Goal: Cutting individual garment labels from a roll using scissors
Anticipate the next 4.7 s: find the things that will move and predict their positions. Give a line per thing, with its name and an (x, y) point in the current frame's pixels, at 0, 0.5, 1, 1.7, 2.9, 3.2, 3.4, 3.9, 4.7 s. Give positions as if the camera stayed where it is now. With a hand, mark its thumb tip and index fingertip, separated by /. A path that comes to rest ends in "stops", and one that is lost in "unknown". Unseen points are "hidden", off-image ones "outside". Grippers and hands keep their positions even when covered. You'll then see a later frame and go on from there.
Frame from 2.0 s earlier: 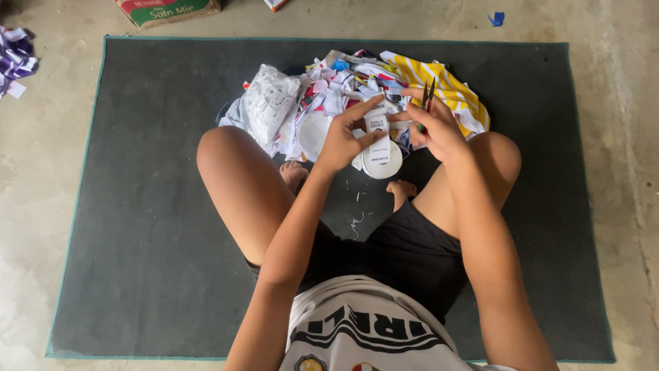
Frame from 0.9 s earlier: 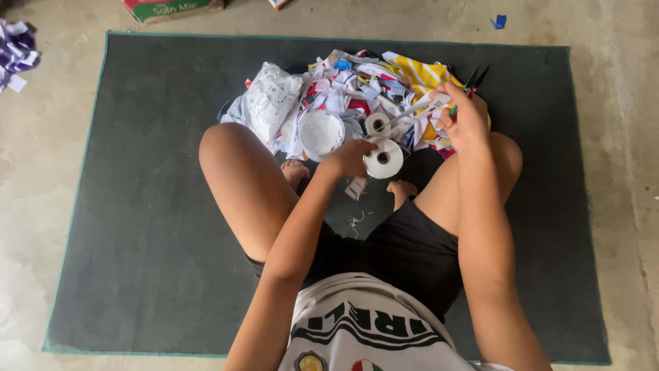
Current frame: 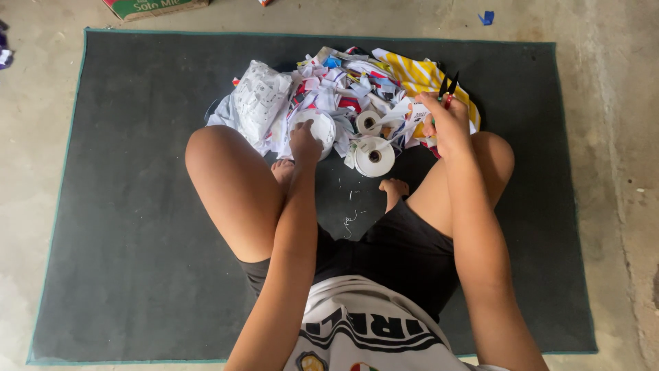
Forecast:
small thread snips: (446, 94) (427, 102) (430, 97) (424, 104) (402, 117) (393, 123) stops
long white printed label strip: (414, 113) (398, 125) (402, 133) (381, 105) (374, 118) stops
left hand: (319, 139)/(312, 123) (396, 144)/(383, 108) (398, 157)/(394, 109) (382, 111)/(377, 80) (383, 136)/(378, 97) stops
right hand: (420, 91)/(417, 95) (403, 105)/(398, 103) (404, 100)/(401, 96) (402, 109)/(398, 107) (396, 118)/(415, 127) (394, 123)/(404, 129) stops

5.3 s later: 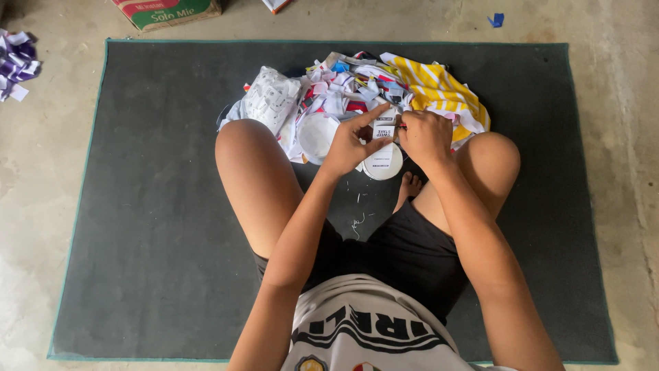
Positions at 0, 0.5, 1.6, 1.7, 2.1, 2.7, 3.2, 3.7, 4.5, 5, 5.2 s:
small thread snips: (397, 127) (396, 126) (474, 90) (475, 91) (471, 93) (444, 98) (391, 146) (415, 131) (419, 125) (390, 139) (408, 123)
long white printed label strip: (385, 120) (385, 119) (435, 99) (435, 101) (433, 105) (413, 120) (380, 148) (364, 114) (398, 143) (343, 79) (310, 75)
cut white garment label: (382, 151) (382, 151) (394, 206) (381, 192) (349, 145) hidden hidden hidden hidden hidden hidden
left hand: (391, 141)/(388, 103) (391, 141)/(387, 102) (405, 196)/(426, 174) (390, 177)/(407, 157) (346, 142)/(348, 134) (350, 121)/(344, 115) (372, 117)/(364, 105) (332, 99)/(309, 74) (395, 167)/(395, 156) (326, 40)/(323, 36) (228, 31)/(223, 28)
right hand: (404, 127)/(408, 129) (402, 128)/(407, 127) (444, 87)/(442, 80) (446, 87)/(444, 80) (439, 90)/(440, 85) (416, 104)/(414, 99) (383, 163)/(389, 160) (400, 147)/(399, 142) (407, 137)/(396, 119) (376, 156)/(386, 145) (400, 137)/(412, 124)

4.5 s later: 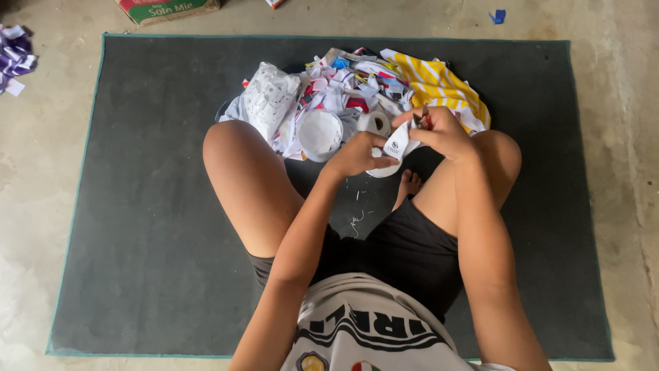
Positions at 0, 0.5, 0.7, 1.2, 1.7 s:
small thread snips: (420, 121) (391, 135) (409, 119) (483, 88) (416, 111)
long white printed label strip: (399, 139) (343, 74) (310, 69) (381, 103) (398, 119)
left hand: (396, 163)/(396, 152) (327, 33)/(324, 29) (227, 23)/(222, 20) (280, 79)/(275, 80) (402, 145)/(395, 102)
right hand: (408, 133)/(398, 115) (376, 152)/(387, 141) (400, 132)/(413, 120) (460, 85)/(468, 70) (403, 118)/(403, 108)

